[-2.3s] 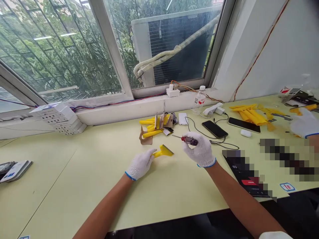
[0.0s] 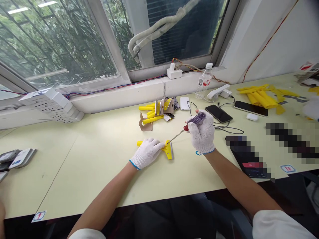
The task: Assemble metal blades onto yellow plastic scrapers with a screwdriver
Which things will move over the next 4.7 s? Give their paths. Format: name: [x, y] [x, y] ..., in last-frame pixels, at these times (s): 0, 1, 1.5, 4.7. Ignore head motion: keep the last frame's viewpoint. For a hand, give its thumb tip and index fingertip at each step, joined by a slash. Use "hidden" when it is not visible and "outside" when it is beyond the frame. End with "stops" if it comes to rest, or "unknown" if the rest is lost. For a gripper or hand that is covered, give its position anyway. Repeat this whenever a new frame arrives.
red-handled screwdriver: [188, 126] [170, 125] [166, 127] hidden
right hand: [189, 124]/[196, 112] [168, 110]/[172, 111] [164, 119]/[165, 120] unknown

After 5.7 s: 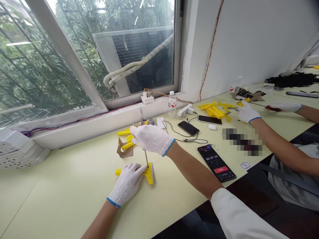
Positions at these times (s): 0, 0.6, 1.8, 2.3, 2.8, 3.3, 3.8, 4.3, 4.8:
red-handled screwdriver: [146, 153] [143, 151] [143, 153] [141, 154] [142, 155] [157, 138] [178, 138] [183, 153] [172, 150]
yellow plastic scraper: [146, 173] [145, 172] [146, 173] [146, 173] [146, 173] [144, 173] [144, 174] [144, 174] [140, 169]
left hand: [140, 173]/[147, 167] [139, 173]/[147, 168] [140, 174]/[147, 167] [140, 175]/[147, 167] [140, 175]/[148, 167] [140, 175]/[145, 164] [142, 159]/[146, 159] [136, 159]/[139, 154] [152, 178]/[151, 170]
right hand: [133, 139]/[136, 137] [136, 140]/[132, 142] [138, 141]/[134, 140] [126, 151]/[134, 145] [130, 148]/[136, 145] [158, 128]/[160, 127] [182, 131]/[183, 130] [188, 148]/[191, 146] [178, 142]/[179, 140]

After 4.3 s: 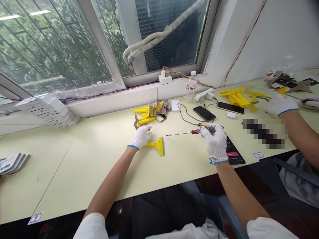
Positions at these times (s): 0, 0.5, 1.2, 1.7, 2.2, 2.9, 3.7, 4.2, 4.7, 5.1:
red-handled screwdriver: [195, 132] [187, 127] [178, 129] [164, 129] [161, 125] [159, 132] [159, 135] [157, 133] stops
left hand: [150, 133]/[152, 129] [163, 149]/[163, 143] [163, 149]/[163, 144] [163, 149]/[161, 145] stops
right hand: [202, 128]/[205, 127] [195, 119]/[195, 118] [183, 121]/[184, 120] [162, 121]/[166, 123] [162, 118]/[162, 121] [154, 127]/[153, 123] [149, 125]/[153, 119] [152, 125]/[153, 124] [151, 124]/[152, 120] [153, 124]/[155, 121]

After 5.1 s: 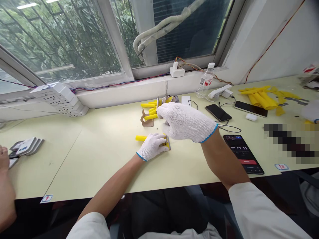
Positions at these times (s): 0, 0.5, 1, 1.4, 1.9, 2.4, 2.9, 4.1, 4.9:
red-handled screwdriver: [167, 129] [168, 131] [165, 130] [167, 129] [169, 126] [169, 125] [169, 124] [178, 117] [179, 118]
left hand: [170, 148]/[166, 145] [170, 148]/[167, 145] [170, 148]/[167, 145] [170, 149]/[167, 144] [170, 149]/[167, 145] [170, 148]/[166, 145] [170, 148]/[166, 145] [153, 133]/[155, 127] [151, 141]/[153, 140]
right hand: [162, 120]/[165, 117] [161, 118]/[164, 111] [160, 121]/[166, 120] [159, 118]/[165, 115] [161, 116]/[165, 112] [162, 115]/[164, 112] [165, 114]/[165, 113] [177, 105]/[176, 107] [177, 107]/[177, 108]

